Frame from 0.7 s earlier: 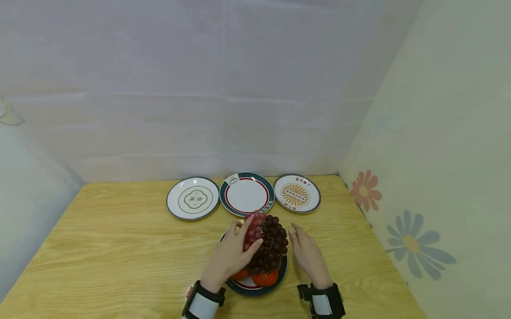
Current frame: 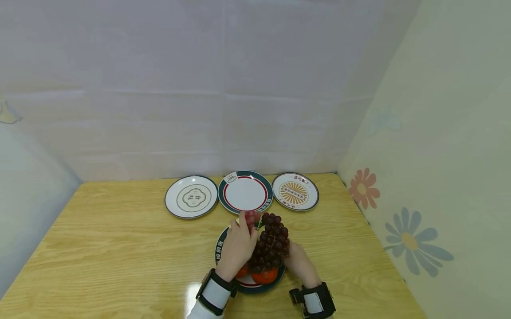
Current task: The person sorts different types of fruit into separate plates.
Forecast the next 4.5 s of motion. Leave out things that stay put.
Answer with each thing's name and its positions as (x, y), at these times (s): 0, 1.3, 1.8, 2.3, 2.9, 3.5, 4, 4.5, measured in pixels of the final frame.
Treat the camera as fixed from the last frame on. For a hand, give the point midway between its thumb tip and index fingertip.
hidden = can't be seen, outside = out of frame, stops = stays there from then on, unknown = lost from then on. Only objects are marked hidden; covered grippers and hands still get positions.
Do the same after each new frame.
bunch of red grapes: (250, 223) (181, 187) (179, 195) stops
bunch of dark purple grapes: (270, 243) (270, 243) (270, 243) (273, 238) (269, 234) (209, 183) (203, 190) (204, 191)
left hand: (255, 221) (190, 185) (206, 184) (297, 248) (284, 239) (225, 182) (215, 188) (220, 196)

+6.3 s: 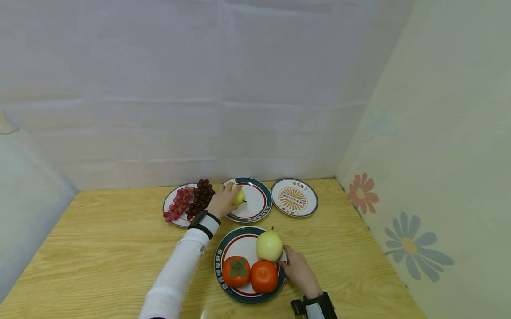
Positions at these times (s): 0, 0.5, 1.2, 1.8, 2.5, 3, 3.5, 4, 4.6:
yellow pear: (269, 246) (269, 246) (270, 249) (259, 210) (253, 202) stops
left hand: (244, 197) (252, 200) (285, 252) (274, 214) (266, 203) (244, 222) (231, 246) (229, 250) (230, 250)
right hand: (284, 255) (285, 256) (285, 257) (286, 257) (285, 257) (286, 257) (286, 256) (282, 247) (262, 281)

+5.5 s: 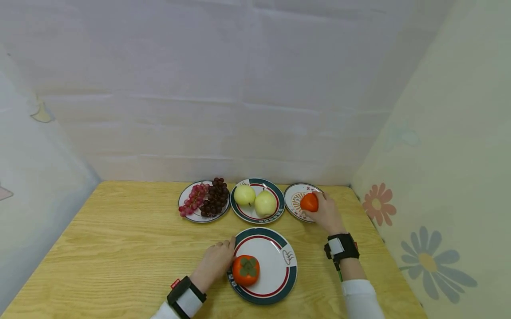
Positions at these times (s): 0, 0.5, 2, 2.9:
orange persimmon: (311, 202) (319, 201) stops
right hand: (314, 202) (323, 200) (241, 275) unknown

